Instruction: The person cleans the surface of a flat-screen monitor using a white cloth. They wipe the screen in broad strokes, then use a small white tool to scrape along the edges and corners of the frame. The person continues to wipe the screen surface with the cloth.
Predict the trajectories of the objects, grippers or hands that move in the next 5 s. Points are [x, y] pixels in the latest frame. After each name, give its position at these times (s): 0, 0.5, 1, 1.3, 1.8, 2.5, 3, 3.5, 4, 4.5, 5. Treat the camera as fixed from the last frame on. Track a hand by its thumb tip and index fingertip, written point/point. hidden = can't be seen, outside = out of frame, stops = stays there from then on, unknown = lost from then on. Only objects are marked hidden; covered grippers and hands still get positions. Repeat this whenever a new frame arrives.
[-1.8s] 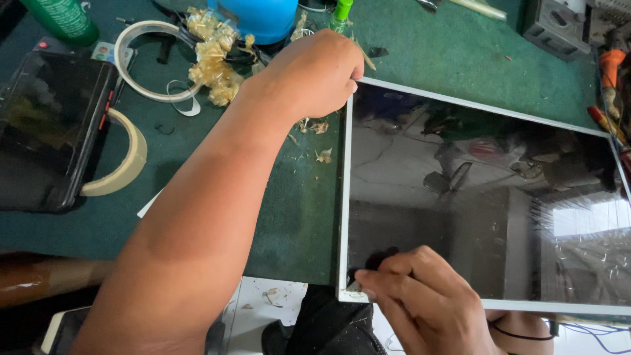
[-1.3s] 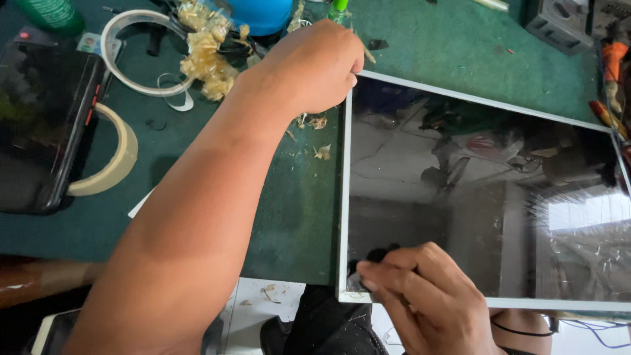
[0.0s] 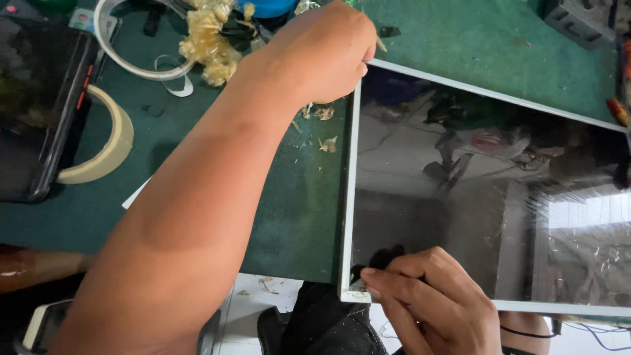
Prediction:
small metal razor blade: [359, 284] [361, 274] [358, 283] [360, 265] [361, 254] [362, 256] [360, 250] [359, 275] [358, 263] [358, 272] [357, 275]
right hand: [373, 286]/[365, 282] [376, 280]/[368, 273] [375, 286]/[368, 280] [379, 271]/[371, 265] [380, 262]/[372, 249] [377, 266]/[370, 255] [377, 259]/[371, 251] [374, 274]/[367, 266] [374, 271]/[369, 259] [376, 280]/[366, 275] [377, 283]/[366, 278]

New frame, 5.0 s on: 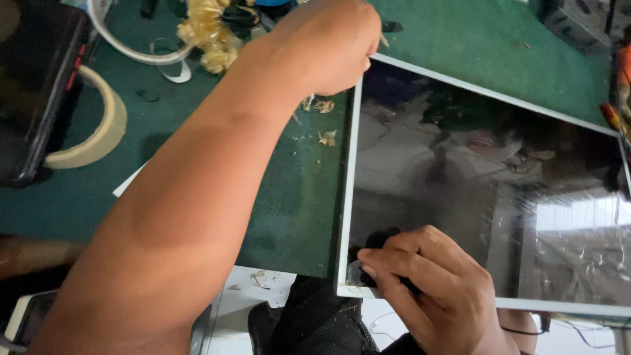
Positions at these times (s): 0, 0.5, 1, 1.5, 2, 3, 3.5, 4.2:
right hand: [374, 276]/[363, 271] [374, 277]/[365, 275] [374, 277]/[367, 261] [383, 282]/[365, 278] [384, 282]/[366, 277] [387, 278]/[368, 274] stops

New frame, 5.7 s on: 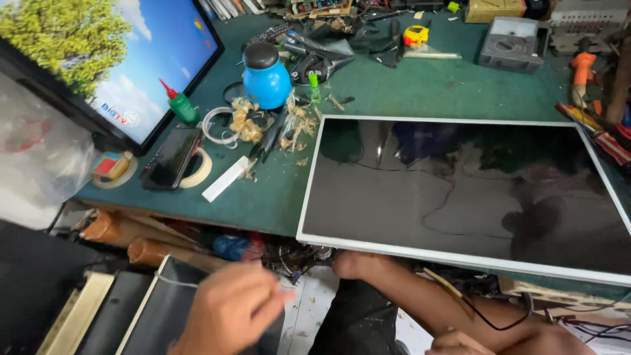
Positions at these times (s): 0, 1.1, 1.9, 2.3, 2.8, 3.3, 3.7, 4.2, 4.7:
small metal razor blade: hidden [426, 316] [314, 221] [304, 225] stops
left hand: [299, 298]/[268, 302] [299, 245]/[285, 210] [284, 206]/[289, 192] [287, 225]/[294, 202] stops
right hand: [337, 267]/[341, 268] [430, 340]/[434, 315] [322, 224]/[316, 220] [306, 230]/[305, 224] [308, 227]/[306, 223] stops

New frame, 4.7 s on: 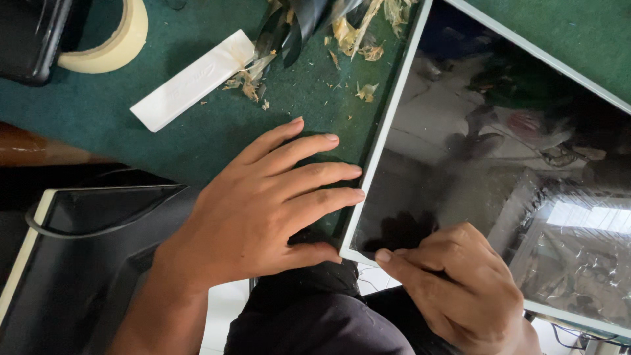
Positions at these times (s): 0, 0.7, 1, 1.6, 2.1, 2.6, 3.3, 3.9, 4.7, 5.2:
small metal razor blade: [381, 262] [378, 259] [377, 257] [389, 248] [368, 250] [372, 245] [367, 245] [415, 238] [383, 246] [381, 247]
left hand: [352, 259]/[360, 201] [352, 261]/[359, 202] [355, 259]/[360, 201] [361, 262]/[362, 203] [356, 262]/[361, 201] [359, 260]/[364, 201] [352, 255]/[363, 201] [354, 295]/[348, 275] [371, 296]/[371, 235] [360, 280]/[360, 210]
right hand: [393, 270]/[383, 261] [394, 265]/[382, 261] [382, 262]/[382, 259] [402, 255]/[391, 250] [404, 260]/[372, 248] [413, 244]/[375, 243] [390, 242]/[371, 243] [448, 243]/[428, 239] [411, 257]/[396, 248] [415, 248]/[389, 242]

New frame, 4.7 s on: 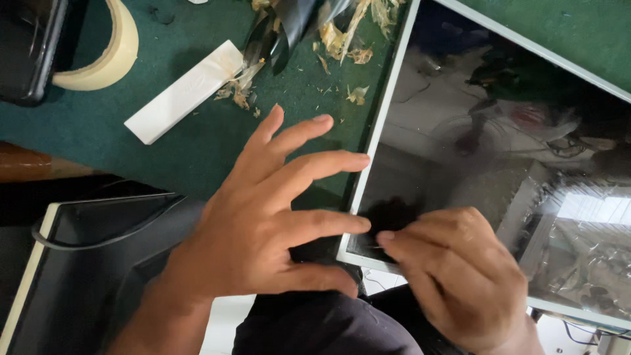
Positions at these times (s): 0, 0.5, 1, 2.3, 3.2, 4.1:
small metal razor blade: [376, 246] [374, 246] [354, 242] [355, 246] [353, 242] [372, 244]
left hand: [360, 297]/[362, 235] [352, 281]/[352, 210] [344, 262]/[353, 199] [348, 258]/[353, 198] [350, 255]/[353, 197] [358, 249]/[356, 196]
right hand: [404, 256]/[390, 247] [408, 247]/[383, 241] [384, 241]/[361, 240] [375, 249]/[367, 244] [379, 245]/[364, 239] [405, 247]/[378, 242]

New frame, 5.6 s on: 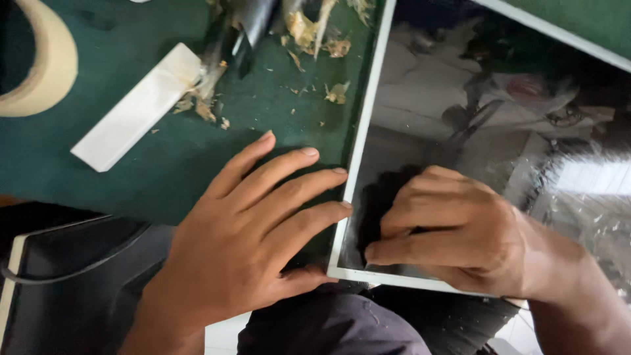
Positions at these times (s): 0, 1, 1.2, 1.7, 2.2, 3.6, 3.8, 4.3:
small metal razor blade: [369, 263] [444, 267] [457, 276] [488, 299] [518, 322] hidden hidden hidden
left hand: [354, 278]/[346, 215] [357, 304]/[373, 264] [369, 326]/[364, 291] [391, 348]/[396, 283] outside [338, 255]/[356, 211] [337, 259]/[352, 209] [343, 264]/[348, 205]
right hand: [399, 266]/[367, 258] [457, 281]/[450, 250] [436, 336]/[441, 292] outside [521, 330]/[533, 318] [378, 283]/[373, 273] [388, 290]/[373, 281] [388, 280]/[374, 264]

